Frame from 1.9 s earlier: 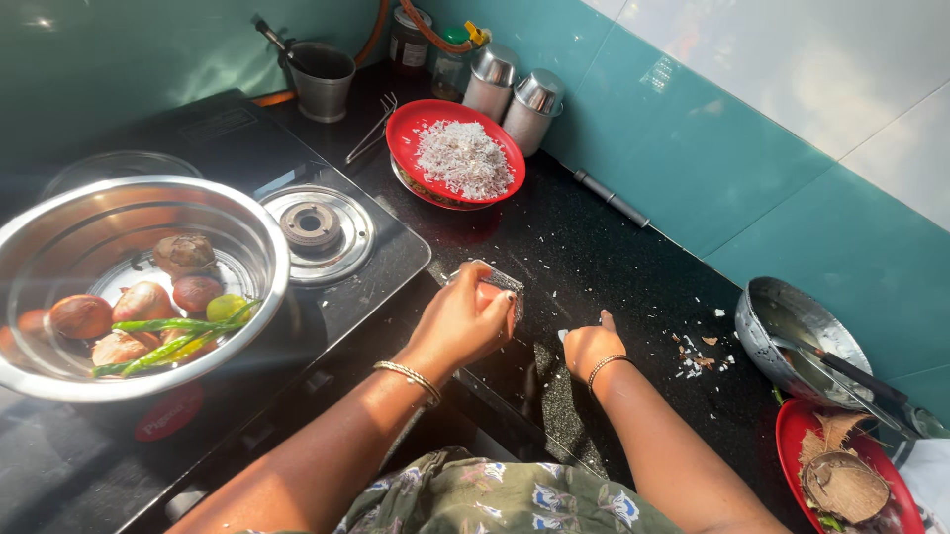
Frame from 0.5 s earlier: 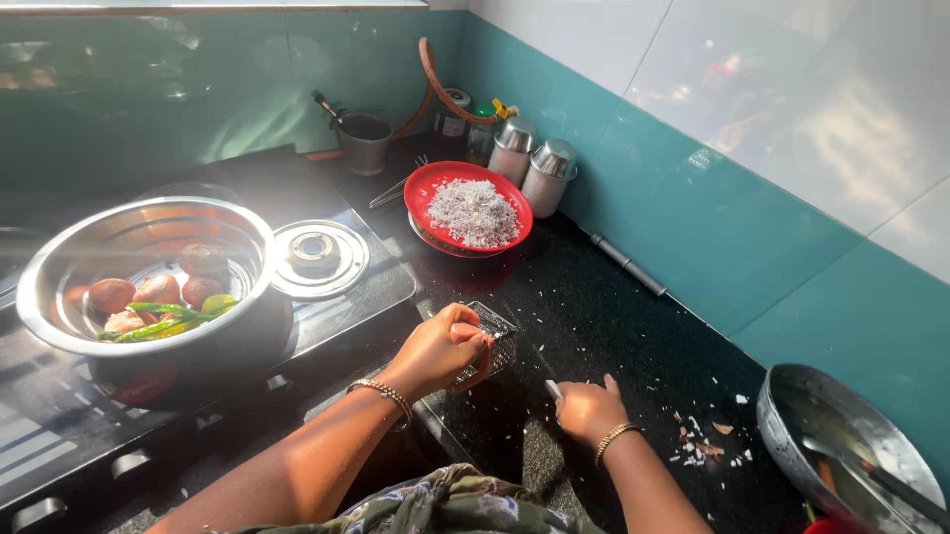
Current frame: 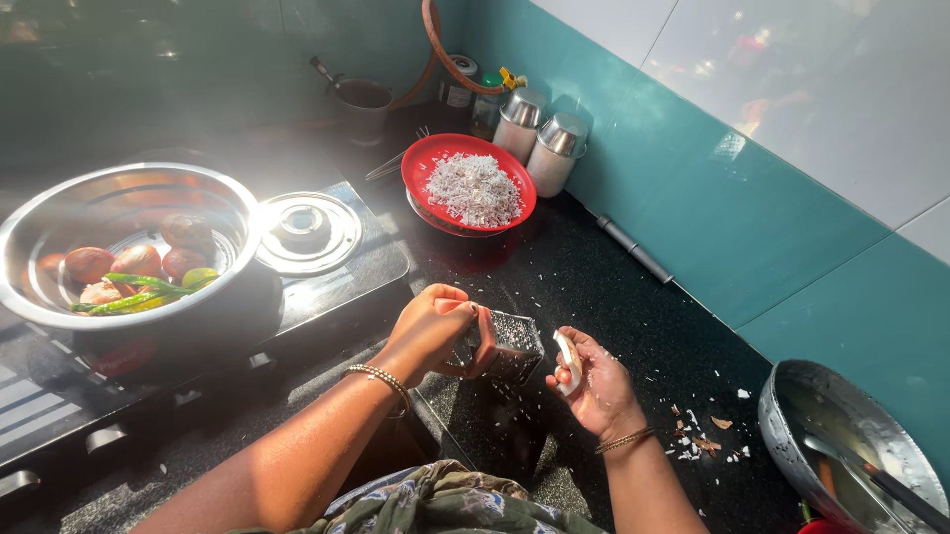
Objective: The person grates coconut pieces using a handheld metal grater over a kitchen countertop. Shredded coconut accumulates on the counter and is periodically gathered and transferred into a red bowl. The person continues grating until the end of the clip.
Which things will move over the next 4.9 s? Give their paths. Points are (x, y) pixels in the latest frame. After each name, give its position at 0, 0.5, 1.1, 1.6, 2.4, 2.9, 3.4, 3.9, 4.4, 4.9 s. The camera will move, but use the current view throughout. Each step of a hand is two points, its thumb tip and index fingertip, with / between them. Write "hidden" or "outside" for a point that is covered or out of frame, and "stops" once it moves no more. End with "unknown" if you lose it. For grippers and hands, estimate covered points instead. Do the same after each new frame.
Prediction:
white coconut piece: (568, 360) (551, 348) (538, 341) stops
left hand: (472, 308)/(469, 300) (484, 308)/(477, 301) (483, 314)/(477, 306) (484, 310)/(477, 303) (492, 321)/(488, 312) (488, 323)/(484, 315) stops
right hand: (582, 341)/(561, 330) (549, 335)/(543, 330) (536, 335)/(535, 335) stops

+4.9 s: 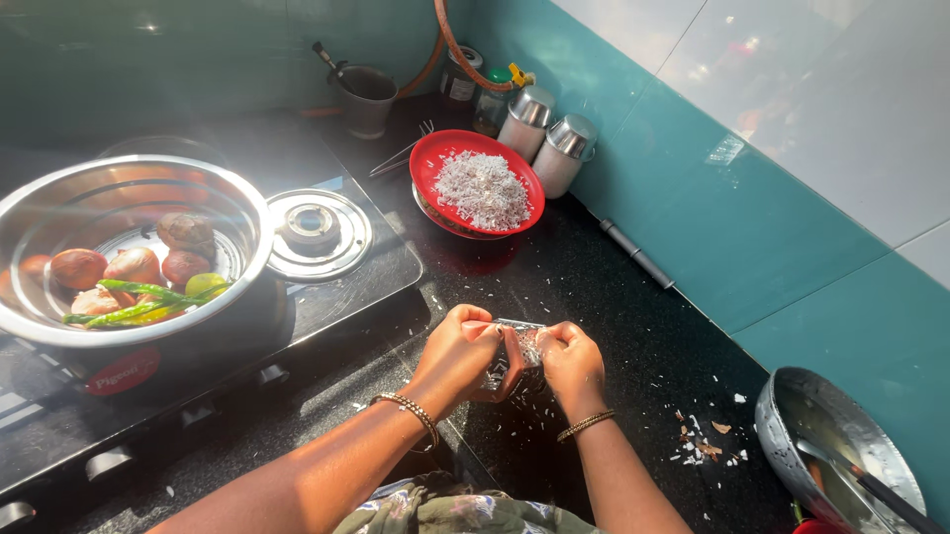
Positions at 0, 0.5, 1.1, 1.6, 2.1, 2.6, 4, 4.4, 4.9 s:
white coconut piece: (539, 343) (534, 344) (533, 345) (533, 347) (542, 347) (539, 347) (593, 354) (574, 360) (548, 352)
right hand: (540, 336)/(540, 342) (538, 335)/(538, 341) (538, 333)/(538, 340) (540, 338)/(540, 344) (540, 341)/(540, 346) (542, 340)/(541, 348) (601, 328)/(582, 332) (581, 342)/(568, 347) (542, 347)/(542, 349)

